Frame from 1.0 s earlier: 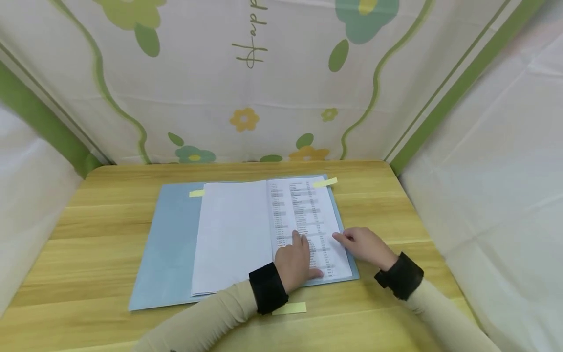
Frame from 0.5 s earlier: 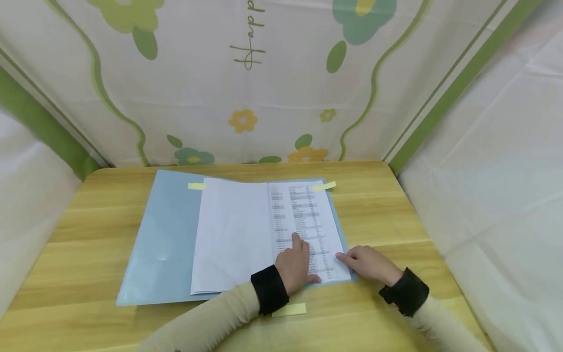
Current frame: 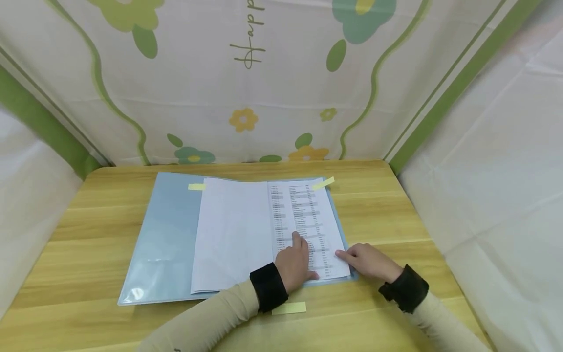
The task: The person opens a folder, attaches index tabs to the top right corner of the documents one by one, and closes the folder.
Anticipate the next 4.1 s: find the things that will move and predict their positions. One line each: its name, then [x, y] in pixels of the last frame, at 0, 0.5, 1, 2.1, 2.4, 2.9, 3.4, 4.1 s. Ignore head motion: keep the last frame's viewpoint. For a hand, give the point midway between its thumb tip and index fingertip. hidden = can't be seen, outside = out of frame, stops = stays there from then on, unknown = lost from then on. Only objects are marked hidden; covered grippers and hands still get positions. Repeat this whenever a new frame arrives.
printed sheet with a long table and yellow tab: [306, 227] [306, 227] [306, 224] [306, 225] [301, 223] [289, 225] [259, 227] [238, 239]
left hand: [310, 260] [310, 260] [328, 262] [341, 257] [320, 252] [280, 253] [241, 261] [201, 285]
right hand: [342, 264] [332, 234] [332, 229] [328, 224] [330, 214] [301, 209] [276, 208] [257, 228]

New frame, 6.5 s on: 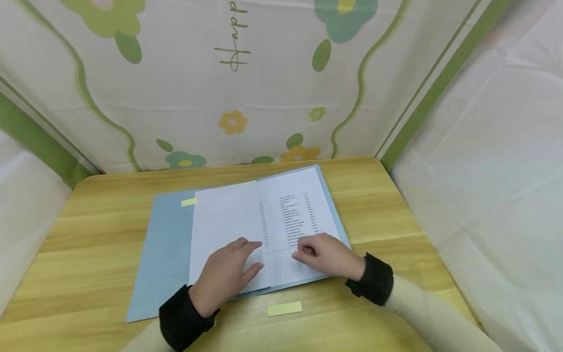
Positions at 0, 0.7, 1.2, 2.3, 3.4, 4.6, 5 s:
yellow index tab pad: [284, 308] [284, 308] [284, 308] [290, 288] [288, 236] stops
left hand: [261, 260] [274, 274] [275, 275] [277, 266] [277, 240] stops
right hand: [298, 263] [299, 311] [298, 313] [306, 292] [303, 240] stops

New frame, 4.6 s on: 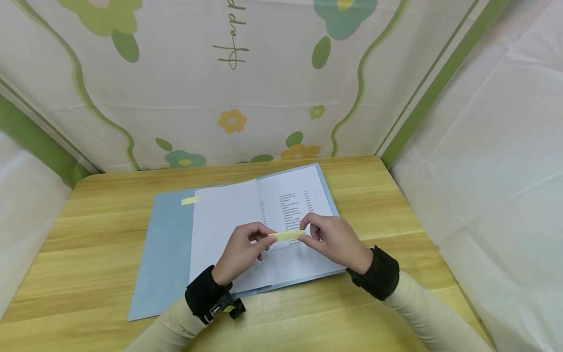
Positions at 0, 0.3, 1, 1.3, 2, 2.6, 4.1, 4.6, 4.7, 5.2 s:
yellow index tab pad: [288, 236] [287, 235] [286, 238] [284, 238] [282, 238] [279, 238] [281, 246] stops
left hand: [276, 241] [276, 240] [278, 242] [277, 241] [278, 239] [280, 242] [284, 255] stops
right hand: [300, 238] [301, 237] [298, 236] [297, 238] [294, 241] [289, 241] [296, 243] [298, 245] stops

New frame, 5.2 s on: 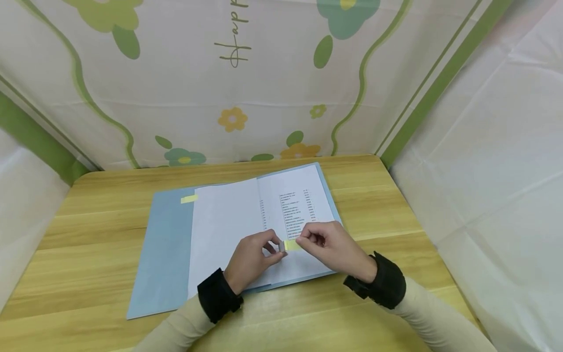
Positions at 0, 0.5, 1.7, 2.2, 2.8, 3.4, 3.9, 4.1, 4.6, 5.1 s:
yellow index tab pad: [283, 247] [282, 246] [291, 263] [295, 292] [288, 306] [285, 305] [276, 308] stops
single yellow index tab: [293, 244] [294, 244] [309, 235] [304, 239] [302, 242] [301, 242] [307, 218] [312, 206] [318, 179] [315, 170]
left hand: [283, 254] [282, 253] [297, 270] [300, 299] [285, 315] [281, 314] [289, 259] [286, 230] [305, 201] [312, 202]
right hand: [299, 247] [303, 246] [321, 237] [316, 241] [312, 244] [312, 243] [319, 220] [323, 206] [328, 176] [325, 173]

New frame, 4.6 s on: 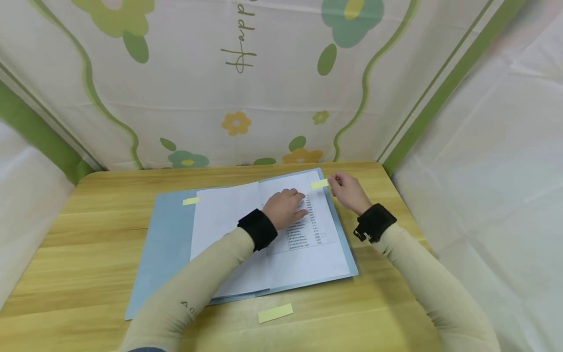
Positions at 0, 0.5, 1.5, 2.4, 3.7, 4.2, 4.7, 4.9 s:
single yellow index tab: [319, 184] [317, 175] [320, 188] [318, 188] [316, 190] [316, 190] [310, 189] [307, 188]
left hand: [306, 206] [313, 206] [321, 210] unknown
right hand: [330, 181] [327, 178] [326, 186] [326, 186] [327, 190] [327, 188] [317, 189] [313, 191]

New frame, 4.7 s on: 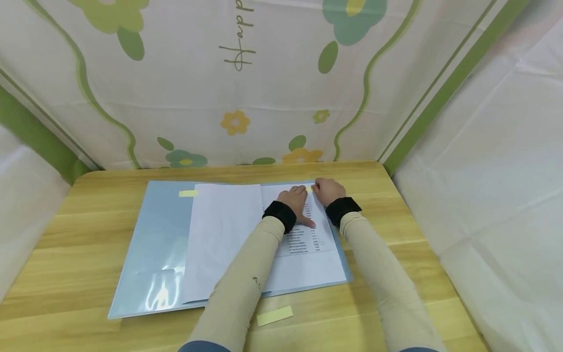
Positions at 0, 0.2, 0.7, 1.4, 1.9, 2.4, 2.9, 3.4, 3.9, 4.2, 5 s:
left hand: [312, 208] [311, 207] [311, 208] [312, 209] [311, 210] [312, 209] [311, 210] [312, 211] [311, 209] [301, 206] [224, 221]

